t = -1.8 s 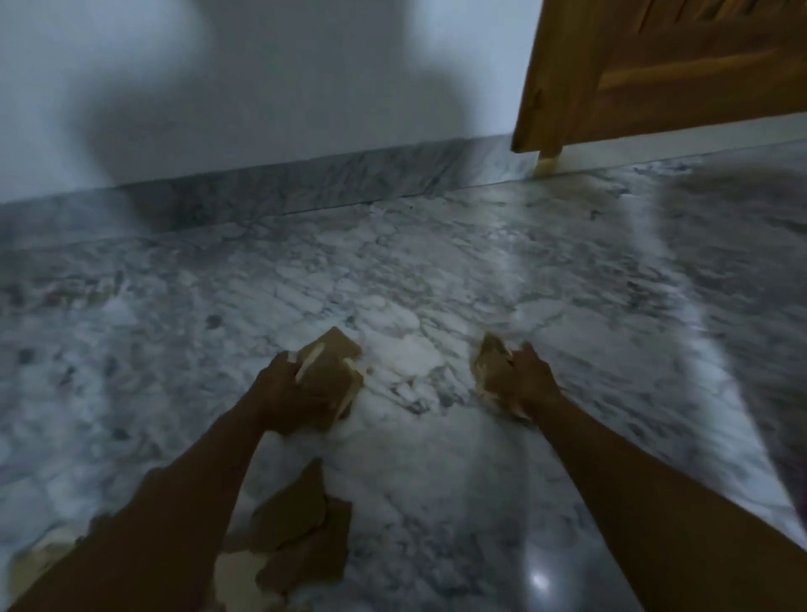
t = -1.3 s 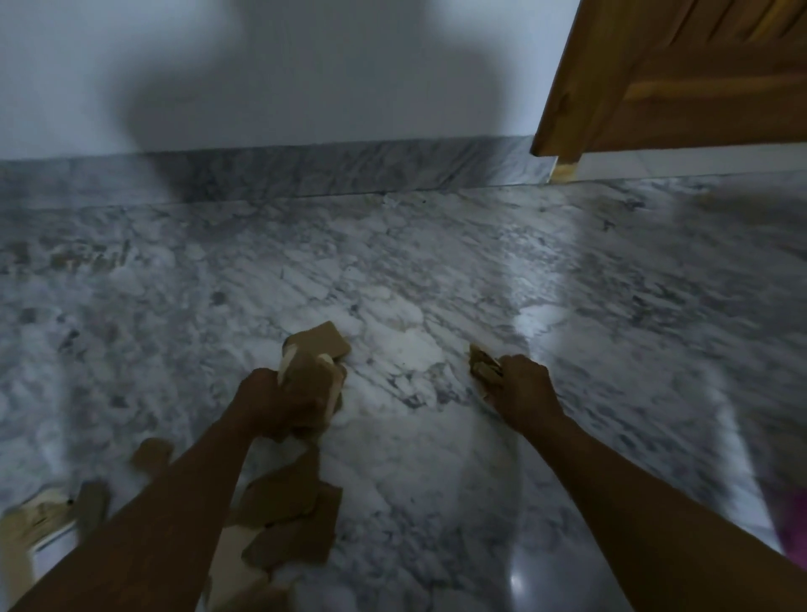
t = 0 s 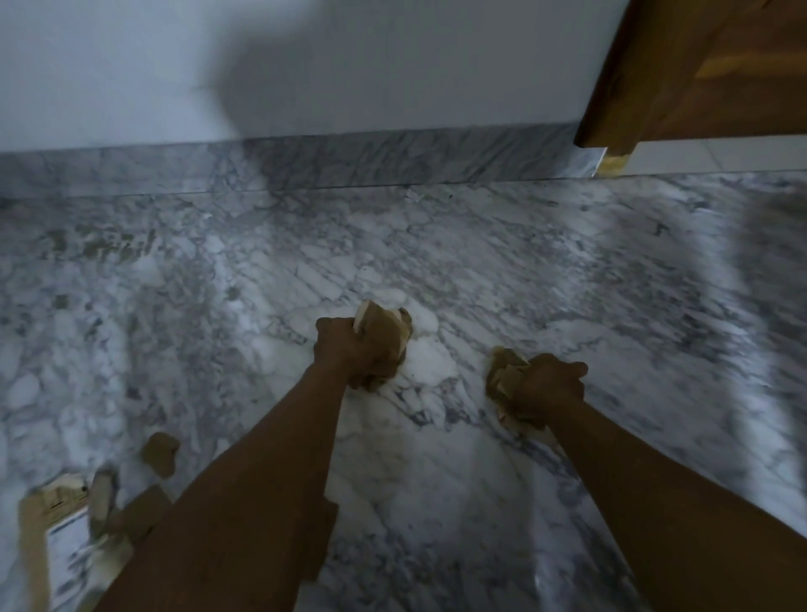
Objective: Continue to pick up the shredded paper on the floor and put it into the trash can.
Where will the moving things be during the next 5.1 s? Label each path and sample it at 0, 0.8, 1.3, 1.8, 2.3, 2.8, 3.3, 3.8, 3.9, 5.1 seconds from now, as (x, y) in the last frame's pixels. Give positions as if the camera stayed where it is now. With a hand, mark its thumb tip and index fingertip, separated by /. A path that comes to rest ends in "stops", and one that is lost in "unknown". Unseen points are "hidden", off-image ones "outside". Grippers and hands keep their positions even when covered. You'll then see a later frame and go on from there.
bunch of torn cardboard scraps: (381, 341) (338, 395) (284, 467) (296, 454) (188, 470) outside (278, 609) (329, 582) (310, 551) (181, 540)
small bunch of cardboard scraps: (508, 387) (479, 385) (473, 395) (471, 387) (335, 443) (278, 534) (352, 531) (389, 552) (384, 556) (316, 509)
left hand: (393, 329)/(374, 342) (346, 426)/(340, 398) (301, 491)/(284, 458) (313, 474)/(298, 437) (185, 490)/(127, 473) outside outside/(260, 592) outside/(304, 564) (299, 602)/(281, 566) (154, 591)/(164, 552)
right hand: (504, 373)/(532, 376) (484, 396)/(489, 378) (497, 399)/(495, 389) (481, 397)/(483, 381) (336, 503)/(338, 471) (262, 558)/(273, 507) (343, 538)/(364, 531) (381, 593)/(401, 573) (376, 605)/(397, 570) (291, 551)/(325, 485)

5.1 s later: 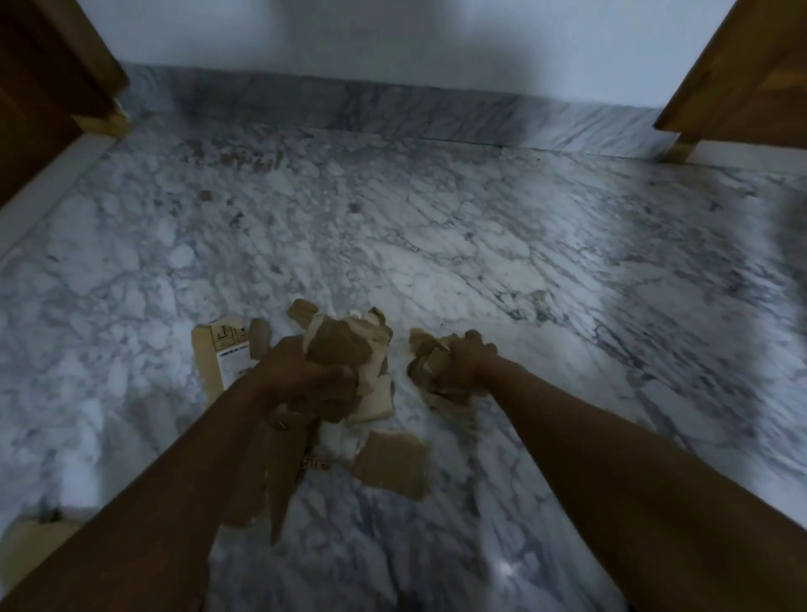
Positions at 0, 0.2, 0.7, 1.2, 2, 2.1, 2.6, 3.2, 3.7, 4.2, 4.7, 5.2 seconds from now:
bunch of torn cardboard scraps: (345, 358) (343, 364) (505, 290) outside outside hidden hidden hidden hidden hidden hidden hidden
small bunch of cardboard scraps: (432, 366) (431, 370) (583, 294) hidden outside hidden hidden hidden hidden hidden hidden hidden
cardboard scraps with white barcode label: (224, 355) (224, 355) (224, 355) (224, 355) (224, 355) (224, 355) (224, 355) (224, 355) (229, 357) (152, 367) (108, 336) (226, 389)
bunch of brown and cream cardboard scraps: hidden hidden hidden hidden hidden hidden hidden (293, 306) (293, 304) (245, 343) (245, 297) (287, 354)
left hand: (349, 370)/(345, 354) (354, 372)/(342, 354) (516, 282)/(508, 286) outside outside outside (343, 210)/(341, 223) (223, 330)/(206, 330) (243, 359)/(192, 360) (166, 367)/(119, 375) (122, 338)/(117, 340) (244, 403)/(186, 394)
right hand: (424, 382)/(438, 352) (426, 367)/(457, 345) (554, 305)/(554, 298) outside outside outside (433, 264)/(439, 264) (303, 311)/(304, 288) (300, 309)/(293, 302) (244, 352)/(259, 330) (239, 310)/(259, 301) (297, 363)/(286, 344)

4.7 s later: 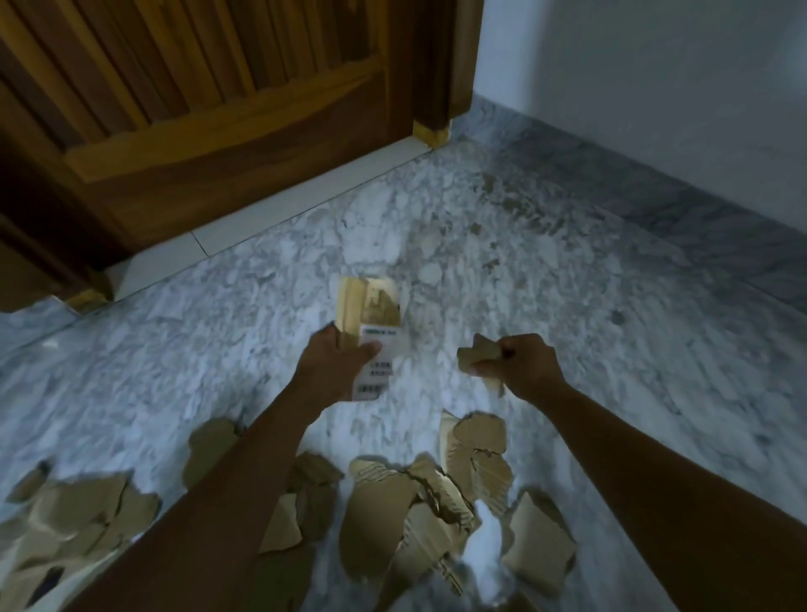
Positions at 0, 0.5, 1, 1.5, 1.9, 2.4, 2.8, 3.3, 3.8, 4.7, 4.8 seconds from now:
cardboard scraps with white barcode label: (369, 336) (407, 424) (404, 394) (425, 384) (484, 442) (492, 395) (441, 426) (447, 525) (397, 456) (405, 497) (392, 485)
bunch of brown and cream cardboard scraps: (482, 361) (477, 432) (507, 421) (481, 481) (572, 431) (527, 517) (540, 524) outside (526, 523) (491, 440) (508, 444)
left hand: (378, 344)/(371, 339) (415, 450)/(374, 402) (405, 419)/(395, 394) (434, 406)/(434, 373) (486, 471)/(461, 435) (481, 414)/(463, 381) (442, 450)/(420, 437) (432, 566)/(428, 496) (393, 479)/(378, 447) (390, 518)/(389, 472) (388, 510)/(381, 469)
right hand: (469, 369)/(491, 373) (483, 451)/(480, 421) (510, 439)/(523, 425) (487, 501)/(483, 456) (575, 460)/(583, 437) (526, 542)/(534, 479) (546, 542)/(557, 504) outside (527, 537)/(545, 521) (488, 456)/(489, 443) (509, 464)/(509, 456)

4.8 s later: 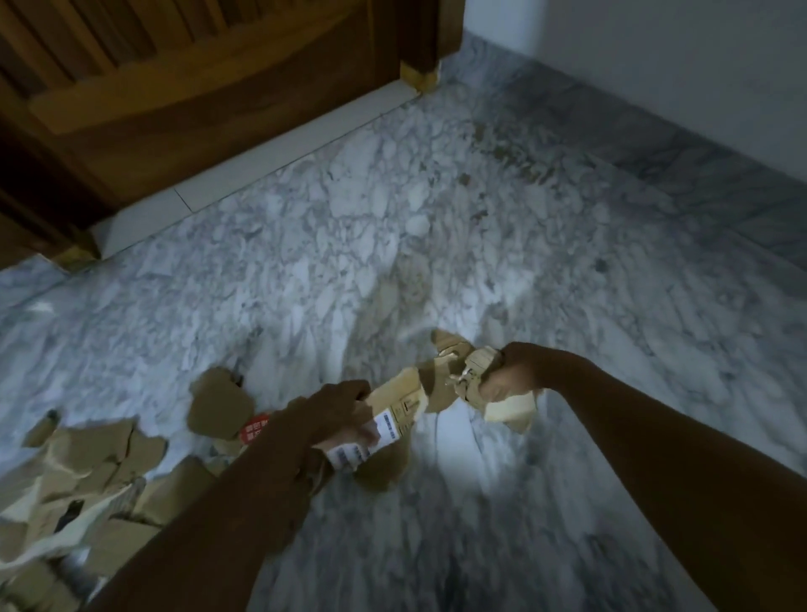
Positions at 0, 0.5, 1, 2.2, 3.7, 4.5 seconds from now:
cardboard scraps with white barcode label: (381, 423) (350, 397) (321, 365) (222, 444) (109, 450) (251, 410)
bunch of brown and cream cardboard scraps: (489, 384) (425, 408) (463, 372) (428, 407) (211, 398) (383, 402)
left hand: (377, 443)/(371, 408) (350, 415)/(342, 406) (321, 381)/(319, 366) (213, 455)/(211, 440) (107, 466)/(105, 447) (244, 422)/(234, 392)
right hand: (489, 401)/(490, 395) (435, 421)/(424, 369) (455, 376)/(467, 364) (417, 432)/(427, 394) (195, 411)/(221, 392) (373, 415)/(388, 385)

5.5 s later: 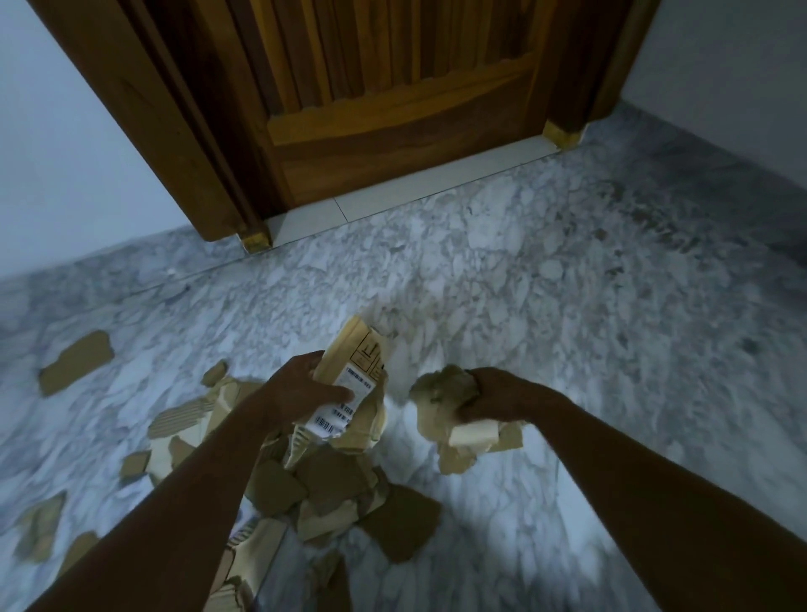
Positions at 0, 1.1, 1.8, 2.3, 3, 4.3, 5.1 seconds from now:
cardboard scraps with white barcode label: (349, 385) (314, 479) outside (345, 591) (373, 521) hidden hidden
bunch of brown and cream cardboard scraps: (456, 415) (394, 515) (424, 502) (445, 485) (432, 580) hidden hidden
left hand: (350, 398)/(350, 373) (319, 507)/(294, 466) outside/(316, 602) outside/(306, 574) (391, 542)/(397, 540) unknown
right hand: (454, 426)/(450, 397) (402, 549)/(415, 501) (407, 536)/(426, 473) (417, 493)/(456, 464) (413, 560)/(426, 517) unknown

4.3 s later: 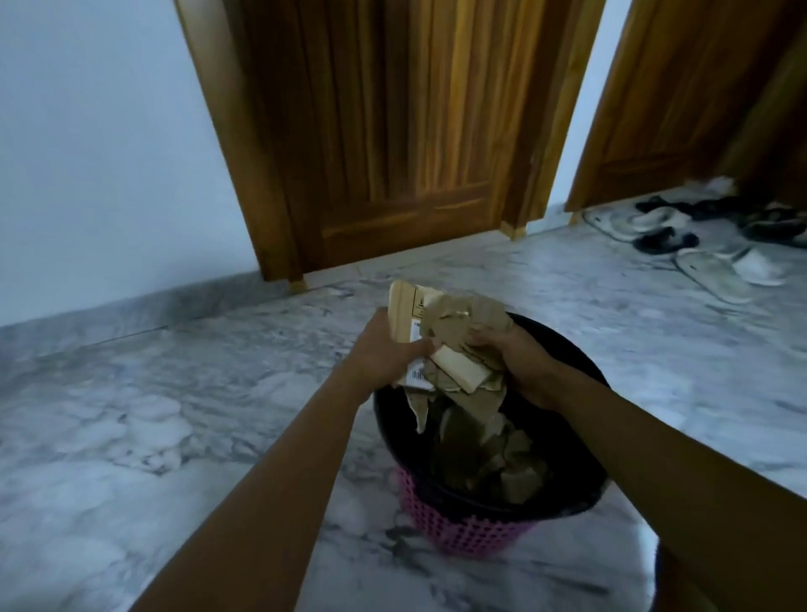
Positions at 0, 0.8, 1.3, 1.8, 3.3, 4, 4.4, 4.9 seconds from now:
cardboard scraps with white barcode label: (414, 341) (475, 431) hidden hidden hidden hidden hidden hidden
bunch of brown and cream cardboard scraps: (467, 351) (522, 449) hidden hidden hidden hidden hidden hidden
left hand: (442, 340)/(410, 315) (354, 306)/(352, 318) outside unknown
right hand: (465, 335)/(460, 326) (411, 311)/(421, 320) outside unknown

